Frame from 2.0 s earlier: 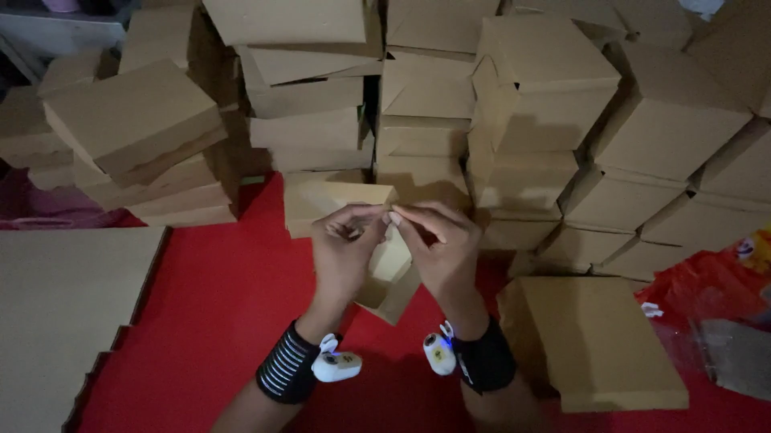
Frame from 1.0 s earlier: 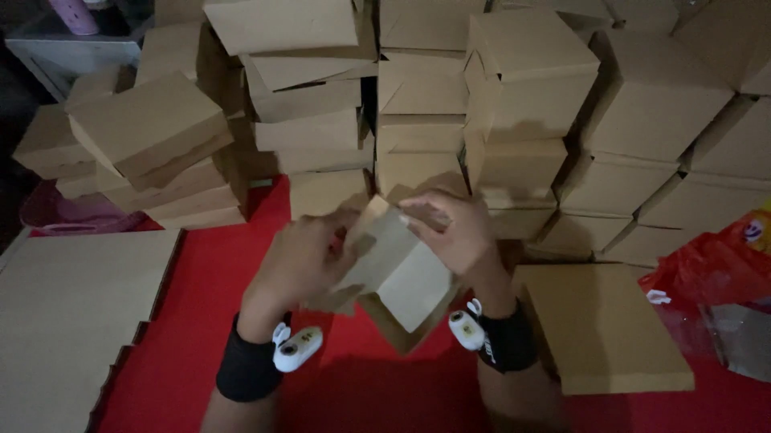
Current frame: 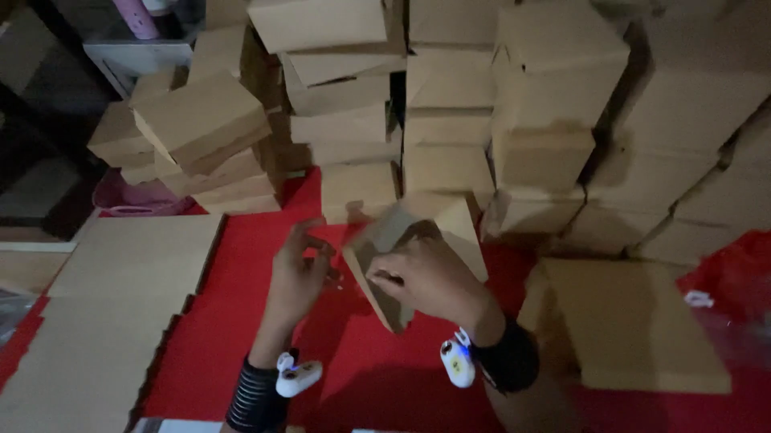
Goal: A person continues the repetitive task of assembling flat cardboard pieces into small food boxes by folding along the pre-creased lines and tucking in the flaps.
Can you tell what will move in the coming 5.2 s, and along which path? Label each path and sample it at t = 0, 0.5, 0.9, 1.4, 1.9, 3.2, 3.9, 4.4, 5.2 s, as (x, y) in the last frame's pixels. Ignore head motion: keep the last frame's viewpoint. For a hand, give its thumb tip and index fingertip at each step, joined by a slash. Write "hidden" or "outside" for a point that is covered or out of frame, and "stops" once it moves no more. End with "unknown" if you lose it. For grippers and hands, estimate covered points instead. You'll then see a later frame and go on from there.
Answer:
small brown cardboard food box: (412, 255) (434, 251) (418, 296) (347, 294) (358, 281) (360, 272) (354, 269) (356, 266) (342, 257)
left hand: (322, 252)/(322, 221) (377, 321)/(360, 248) (343, 322)/(342, 305) (302, 336)/(283, 337) (372, 358)/(363, 366) (397, 341)/(389, 335) (384, 336)/(385, 343) (382, 344)/(379, 344) (368, 315)/(363, 317)
right hand: (372, 279)/(379, 288) (417, 266)/(407, 245) (380, 290)/(355, 266) (391, 307)/(376, 299) (390, 342)/(385, 339) (397, 316)/(396, 291) (395, 310)/(386, 307) (390, 320)/(381, 295) (384, 320)/(393, 297)

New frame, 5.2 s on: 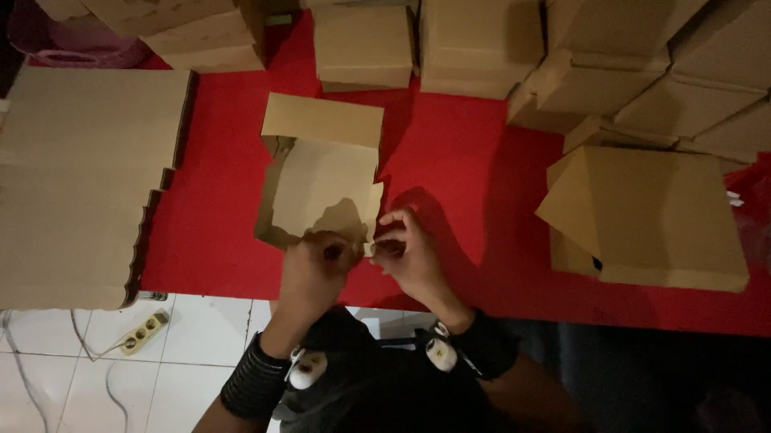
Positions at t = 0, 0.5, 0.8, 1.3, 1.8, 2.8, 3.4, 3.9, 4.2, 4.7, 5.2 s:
small brown cardboard food box: (322, 174) (315, 166) (312, 167) (320, 169) (319, 176) (320, 169) (335, 176) (330, 175) (336, 179) (391, 223) (406, 188)
left hand: (354, 247)/(348, 247) (346, 235)/(346, 252) (353, 237)/(351, 247) (360, 243)/(362, 243) (359, 258)/(360, 252) (353, 255)/(352, 259) (363, 270)/(354, 255) (366, 265)/(361, 260) (362, 274)/(357, 261) (329, 312)/(318, 260) (359, 216)/(337, 173)
right hand: (373, 252)/(384, 224) (363, 248)/(375, 217) (364, 247)/(373, 219) (369, 248)/(372, 226) (370, 253)/(358, 240) (377, 245)/(363, 239) (376, 254)/(374, 251) (368, 257)/(371, 250) (372, 262)/(379, 261) (437, 286)/(434, 272) (443, 222)/(459, 196)

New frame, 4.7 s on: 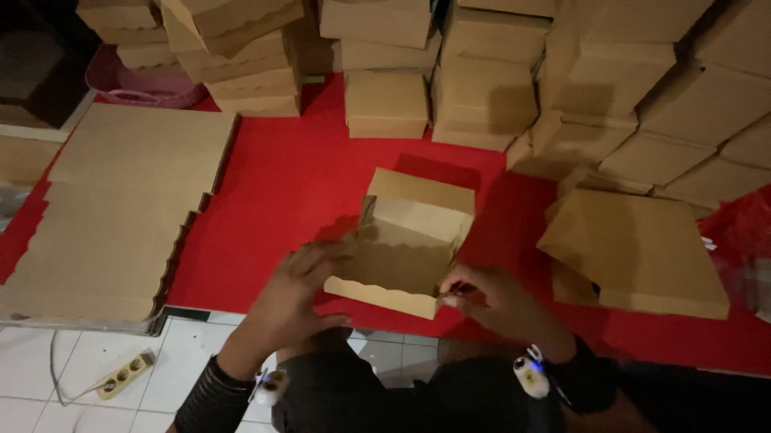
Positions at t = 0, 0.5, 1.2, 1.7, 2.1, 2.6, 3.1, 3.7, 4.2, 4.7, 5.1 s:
small brown cardboard food box: (404, 247) (418, 217) (403, 178) (403, 164) (409, 182) (405, 188) (409, 181) (411, 192) (424, 201) (422, 212) (405, 216)
left hand: (346, 327)/(340, 277) (380, 236)/(361, 203) (375, 175)/(364, 169) (370, 160)/(357, 164) (377, 162)/(368, 175) (376, 158)/(362, 155) (383, 154)/(376, 147) (385, 153)/(372, 162) (381, 167)/(384, 163) (391, 171)/(397, 158) (399, 183)/(404, 161)
right hand: (443, 301)/(440, 290) (448, 246)/(459, 228) (428, 170)/(442, 176) (426, 156)/(453, 148) (442, 162)/(453, 152) (442, 164)/(446, 169) (443, 160)/(448, 152) (437, 163)/(445, 161) (441, 178)/(444, 166) (426, 193)/(431, 179) (431, 204)/(433, 166)

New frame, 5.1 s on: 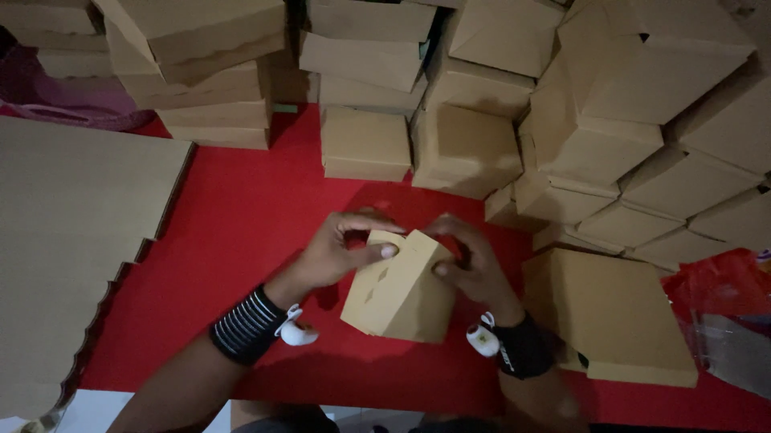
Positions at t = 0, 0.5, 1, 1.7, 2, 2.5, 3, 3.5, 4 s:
small brown cardboard food box: (400, 286) (393, 299) (402, 306) (408, 210) (396, 204) (423, 225) (417, 224) (402, 209) (399, 220)
left hand: (398, 255)/(404, 231) (395, 252)/(405, 242) (389, 248)/(392, 234) (380, 213)/(367, 195) (371, 203)/(359, 194) (392, 223)/(384, 216) (402, 239)/(374, 172) (346, 174)/(363, 204) (347, 191)/(357, 200)
right hand: (426, 271)/(427, 230) (417, 263)/(411, 242) (415, 263)/(405, 255) (445, 203)/(431, 191) (435, 227)/(444, 192) (414, 287)/(467, 179) (424, 276)/(454, 183) (423, 234)/(445, 183) (402, 273)/(405, 205)

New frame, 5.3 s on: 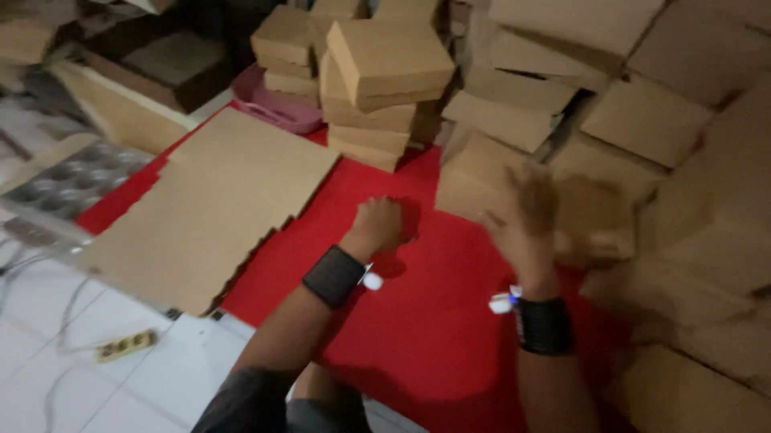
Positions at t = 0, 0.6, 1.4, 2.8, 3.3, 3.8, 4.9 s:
scalloped flat cardboard box blank: (214, 204) (214, 204) (199, 219) (186, 208) (270, 266) (341, 279) (388, 278)
left hand: (410, 242)/(391, 219) (251, 231)/(205, 194) (223, 240)/(214, 252) (181, 261)/(185, 251) (181, 315)/(205, 303) (298, 300)/(309, 282) (371, 380)/(385, 360)
right hand: (481, 215)/(504, 172) (531, 250)/(544, 206) (495, 272)/(503, 220) (472, 263)/(484, 225) (467, 270)/(475, 228) (496, 319)/(506, 278) (438, 405)/(441, 335)

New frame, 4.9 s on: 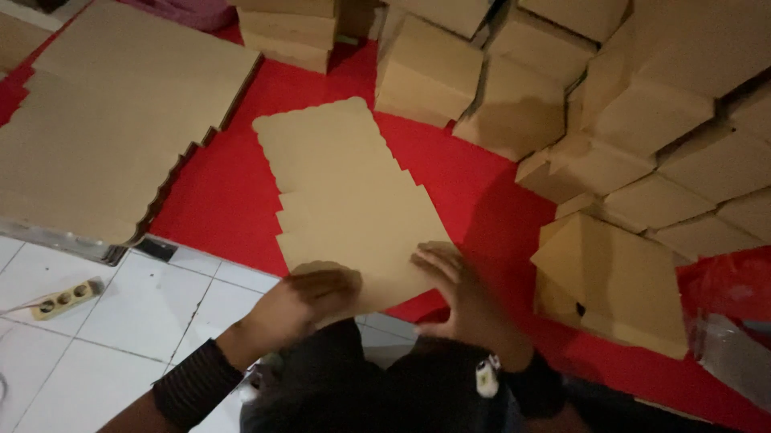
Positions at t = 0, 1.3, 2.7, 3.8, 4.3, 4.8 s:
scalloped flat cardboard box blank: (349, 210) (330, 187) (343, 211) (395, 223) (411, 220) (388, 221)
left hand: (343, 315)/(354, 294) (365, 326)/(358, 259) (318, 285)/(332, 265) (372, 246)/(359, 204) (397, 221)/(378, 175) (386, 328)/(397, 270)
right hand: (412, 328)/(409, 263) (378, 254)/(383, 243) (412, 312)/(414, 278) (482, 275)/(471, 255) (458, 247)/(450, 240) (438, 246)/(452, 232)

